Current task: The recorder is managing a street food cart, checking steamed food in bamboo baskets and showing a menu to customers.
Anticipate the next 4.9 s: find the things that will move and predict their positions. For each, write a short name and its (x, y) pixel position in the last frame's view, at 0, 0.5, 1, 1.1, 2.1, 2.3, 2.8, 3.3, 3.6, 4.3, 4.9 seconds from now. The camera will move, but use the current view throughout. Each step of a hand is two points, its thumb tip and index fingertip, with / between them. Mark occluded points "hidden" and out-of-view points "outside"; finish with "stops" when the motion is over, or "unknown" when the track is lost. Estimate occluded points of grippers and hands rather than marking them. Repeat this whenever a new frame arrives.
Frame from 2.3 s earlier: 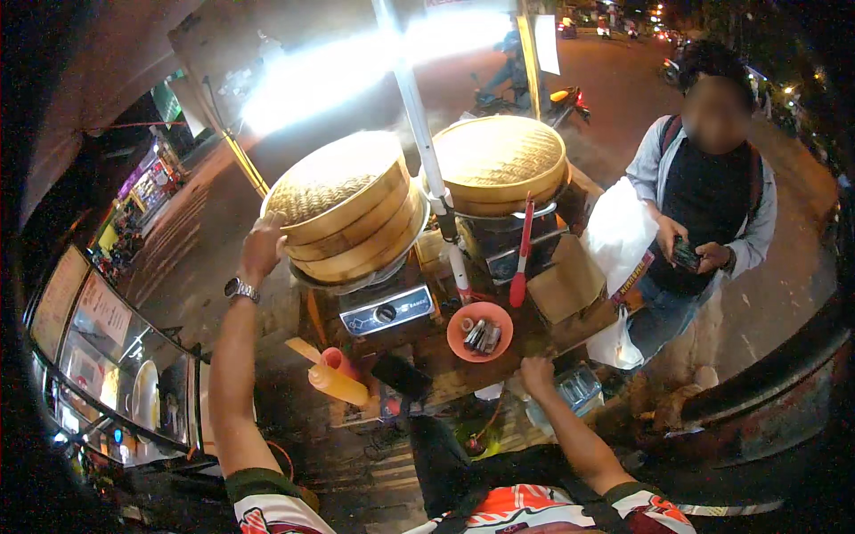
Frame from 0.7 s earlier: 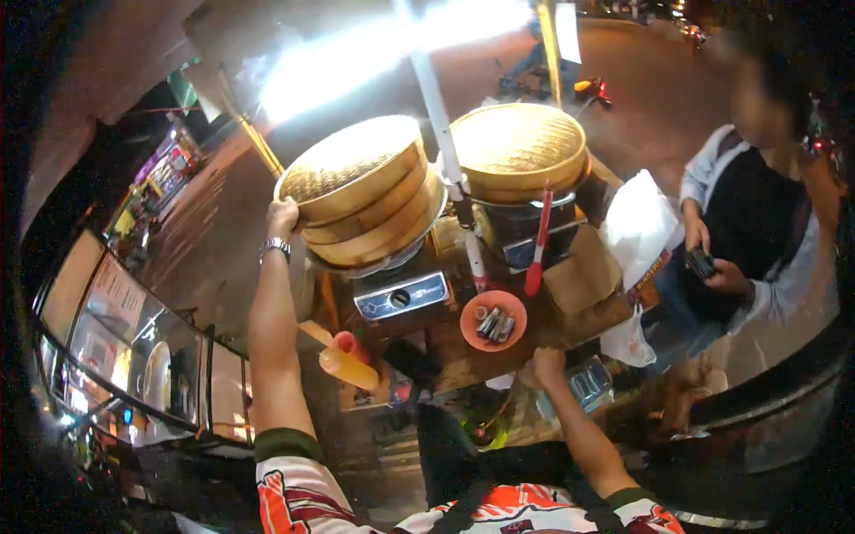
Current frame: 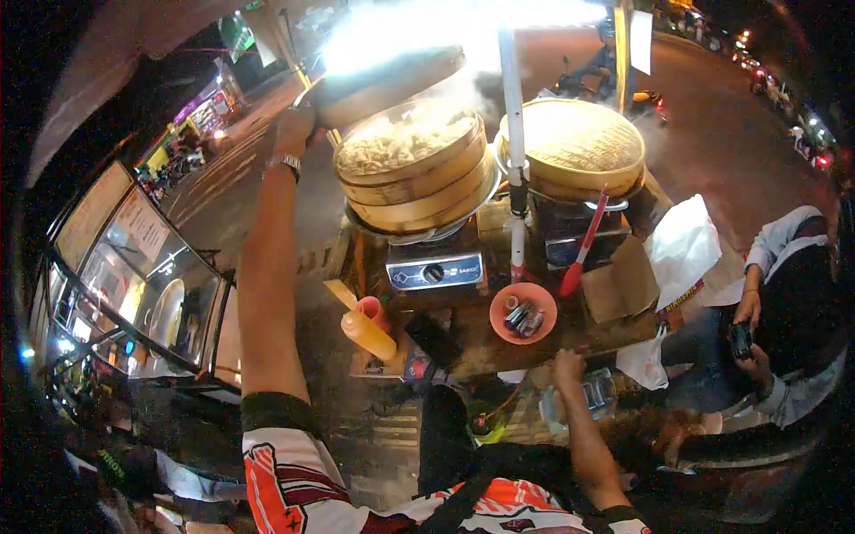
woven bamboo steamer lid: (385, 83) (381, 102) (398, 126) (403, 127) (394, 143) stops
left hand: (308, 100)/(313, 117) (307, 111)/(314, 130) (333, 140)/(335, 161) (338, 146)/(339, 164) (335, 173)/(350, 166) (508, 360)/(551, 308) outside outside outside (354, 377)/(349, 391) (373, 351)/(361, 349)
right hand: (553, 357)/(560, 355) (552, 358)/(560, 356) (549, 359)/(559, 356) (548, 361)/(558, 357) (544, 359)/(553, 357) (549, 353)/(561, 351) (543, 356)/(559, 351) (552, 356)/(563, 354) (553, 357)/(565, 353) (555, 357)/(569, 355) (562, 357)/(579, 354)

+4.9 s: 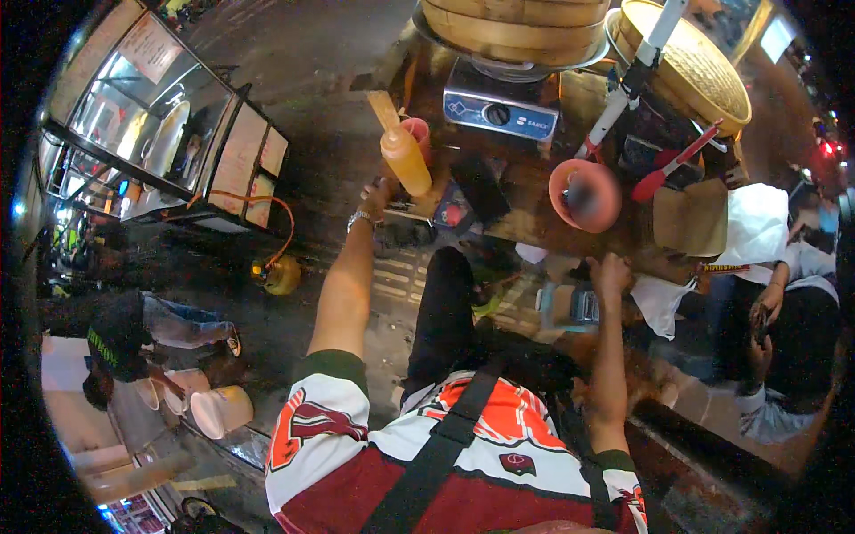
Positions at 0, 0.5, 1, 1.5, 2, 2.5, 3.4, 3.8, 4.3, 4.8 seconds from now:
left hand: (368, 180)/(353, 176) (350, 179)/(334, 171) (355, 182)/(342, 166) (351, 184)/(339, 167) (352, 182)/(343, 163) (351, 182)/(341, 175) (351, 185)/(342, 181) (349, 182)/(343, 179) (338, 189)/(332, 188) (341, 191)/(337, 191)
right hand: (582, 249)/(599, 254) (572, 248)/(587, 249) (567, 248)/(583, 250) (561, 246)/(580, 244) (554, 244)/(575, 244) (557, 243)/(577, 242) (559, 249)/(572, 246) (566, 243)/(588, 243) (556, 243)/(577, 247) (537, 270)/(541, 270)

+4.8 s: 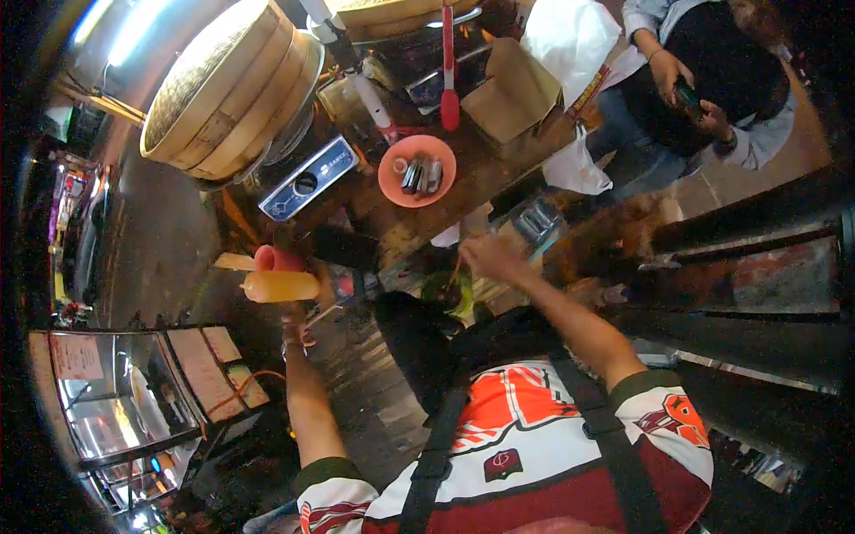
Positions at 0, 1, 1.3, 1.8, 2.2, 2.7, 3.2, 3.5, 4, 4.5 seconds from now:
right hand: (460, 254)/(466, 249) (466, 221)/(501, 170) (458, 224)/(495, 176) (458, 224)/(495, 176) (457, 224)/(494, 177) (461, 222)/(494, 188) (459, 222)/(494, 185) (459, 223)/(496, 183) (457, 222)/(491, 186) (455, 222)/(490, 186)

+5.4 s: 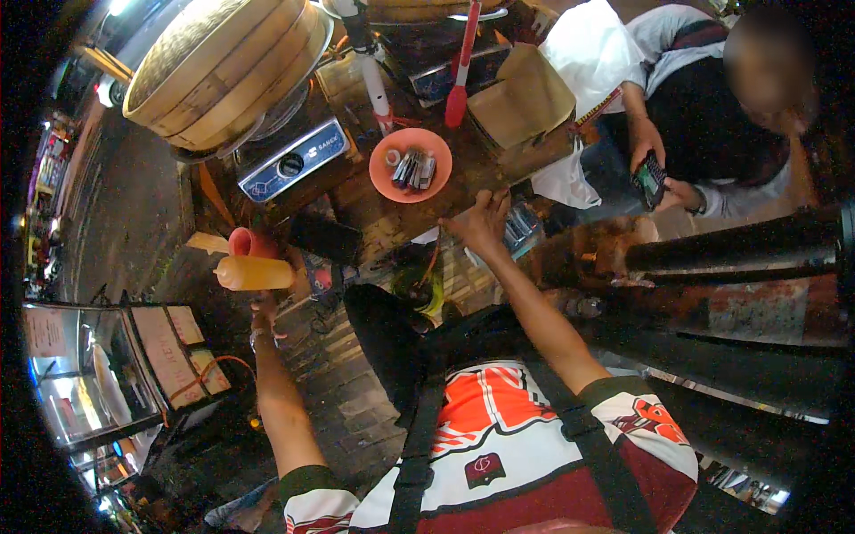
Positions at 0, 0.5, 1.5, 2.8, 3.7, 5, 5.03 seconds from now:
left hand: (264, 294)/(270, 297) (259, 298)/(263, 309) (266, 286)/(267, 294) stops
right hand: (444, 219)/(485, 188) (444, 219)/(476, 190) (447, 217)/(478, 190) (444, 219)/(478, 193) (442, 220)/(477, 191) (432, 265)/(427, 248) (426, 275)/(417, 257)

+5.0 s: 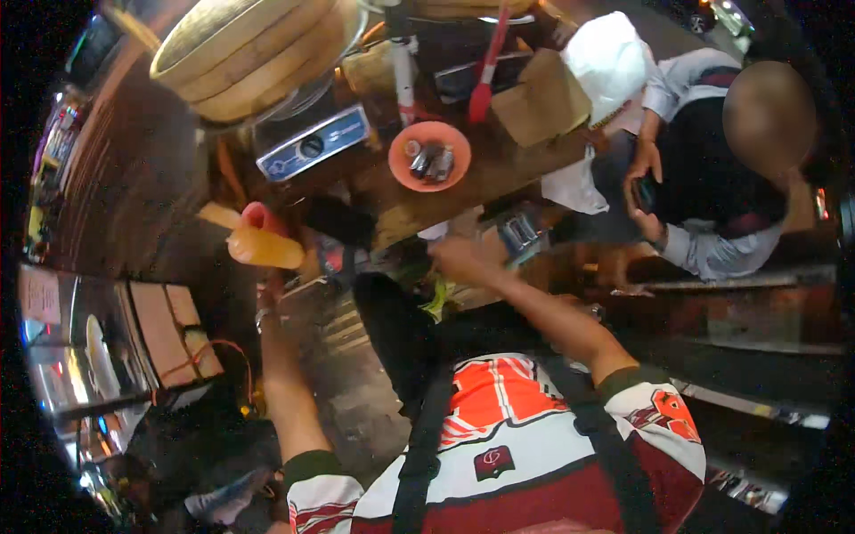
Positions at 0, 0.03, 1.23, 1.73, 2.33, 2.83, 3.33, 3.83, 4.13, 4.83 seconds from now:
left hand: (278, 255)/(273, 261) (277, 255)/(273, 260) (277, 261)/(275, 268) (282, 255)/(278, 261) (285, 244)/(280, 250) (286, 242)/(281, 245) (281, 259)/(262, 262) (388, 311)/(367, 303) (415, 247)/(416, 231) (416, 221)/(408, 199)
right hand: (453, 256)/(450, 239) (446, 264)/(439, 246) (431, 305)/(396, 249) (449, 170)/(449, 168) outside outside (483, 44)/(487, 18) (491, 205)/(490, 194) (489, 195)/(487, 186) (535, 166)/(511, 172)

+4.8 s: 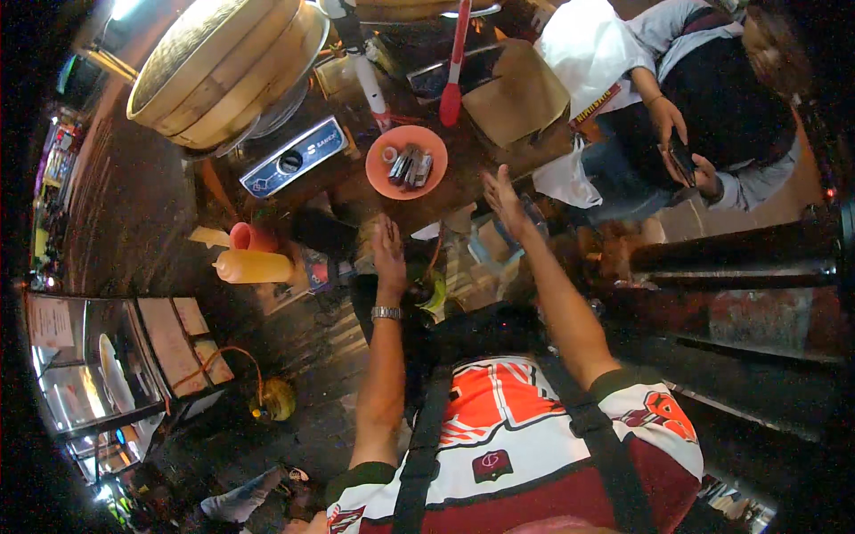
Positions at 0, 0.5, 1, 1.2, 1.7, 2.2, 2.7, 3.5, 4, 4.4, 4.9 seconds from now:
left hand: (393, 233)/(384, 209) (408, 221)/(391, 200) (409, 229)/(398, 207) (385, 229)/(376, 214) (393, 218)/(390, 202) (389, 205)/(392, 194) (396, 210)/(399, 203) (391, 212)/(393, 202) (399, 208)/(400, 198) (389, 228)/(365, 182) (416, 183)/(376, 126)
right hand: (507, 163)/(485, 169) (465, 193)/(467, 181) (499, 172)/(500, 169) (498, 171)/(494, 178) (524, 169)/(516, 174) (517, 167)/(518, 165) (457, 156)/(456, 156) outside (346, 7)/outside (515, 188)/(464, 106) (499, 213)/(457, 139)

